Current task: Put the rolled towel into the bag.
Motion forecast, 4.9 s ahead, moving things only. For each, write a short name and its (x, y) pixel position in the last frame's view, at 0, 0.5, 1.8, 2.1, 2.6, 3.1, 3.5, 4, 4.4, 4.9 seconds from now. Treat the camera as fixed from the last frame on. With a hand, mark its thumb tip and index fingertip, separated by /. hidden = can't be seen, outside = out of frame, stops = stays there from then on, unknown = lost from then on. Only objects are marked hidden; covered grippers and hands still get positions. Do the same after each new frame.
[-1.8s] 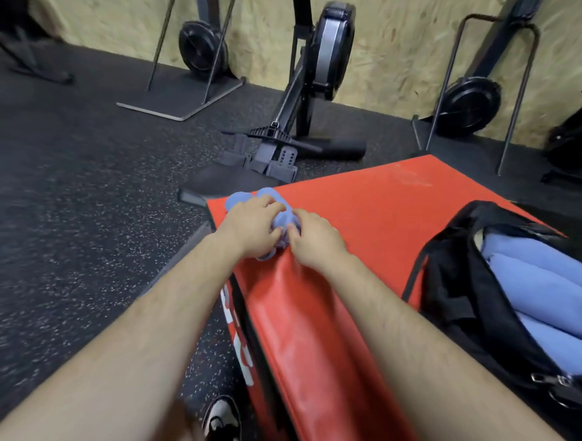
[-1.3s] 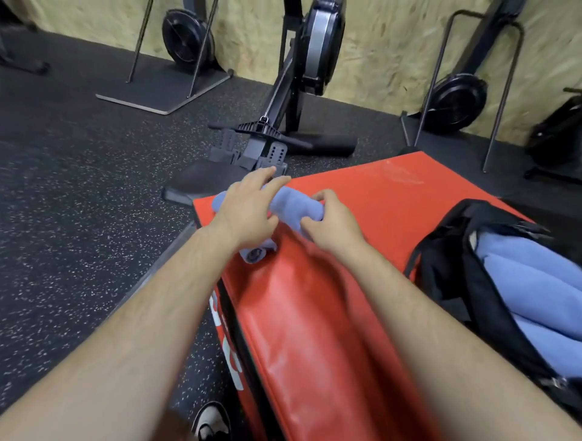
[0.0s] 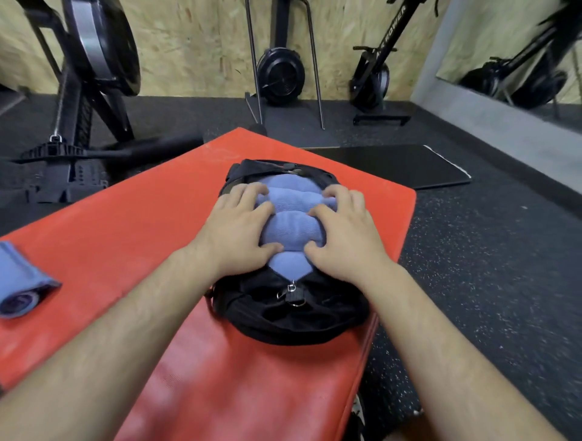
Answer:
rolled blue towel: (294, 200) (277, 204) (291, 197) stops
rolled blue towel: (16, 280) (16, 280) (29, 272) (108, 249) (279, 233) (295, 248) (292, 246) (270, 237) (298, 229) (322, 248)
left hand: (284, 245)/(267, 217) (267, 233)/(265, 210) outside/(3, 252) (77, 282)/(75, 246) (249, 255)/(247, 214) (279, 257)/(276, 230) (271, 270)/(270, 233) (269, 267)/(255, 213) (268, 232)/(271, 231) (330, 242)/(329, 217)
right hand: (310, 241)/(312, 217) (286, 226)/(295, 195) (21, 290)/(6, 259) (107, 268)/(81, 230) (307, 256)/(293, 221) (319, 266)/(318, 241) (320, 252)/(321, 233) (269, 243)/(266, 209) (276, 246)/(262, 218) (360, 233)/(351, 222)

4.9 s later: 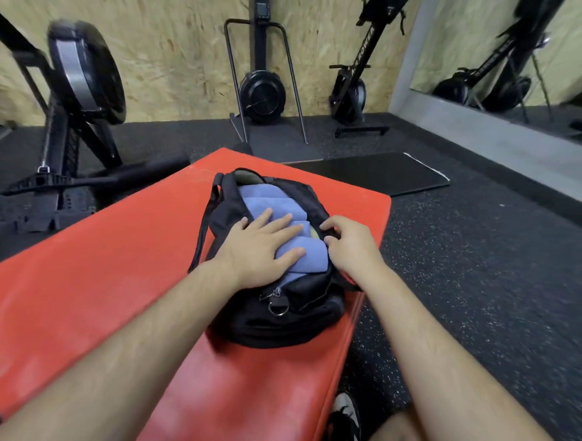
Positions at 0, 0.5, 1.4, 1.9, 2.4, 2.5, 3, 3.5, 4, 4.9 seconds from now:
rolled blue towel: (296, 254) (289, 246) (271, 251) hidden hidden hidden hidden hidden hidden hidden
black duffel bag: (276, 261) (272, 259) (269, 255) (273, 258) (273, 249) (274, 249) (272, 248) (273, 254) (242, 262) (159, 281)
left hand: (300, 247)/(300, 224) (294, 235)/(301, 228) (235, 196)/(241, 191) (268, 225)/(264, 205) (263, 242)/(264, 223) (260, 260)/(269, 245) (255, 314)/(269, 302) (285, 307)/(263, 295) (176, 278)/(153, 297) (34, 257)/(39, 249)
right hand: (330, 238)/(322, 228) (327, 209)/(324, 213) (291, 203)/(285, 200) (275, 229)/(275, 211) (280, 243)/(270, 222) (287, 261)/(276, 248) (279, 315)/(278, 304) (278, 279)/(285, 290) (154, 246)/(166, 267) (46, 226)/(71, 232)

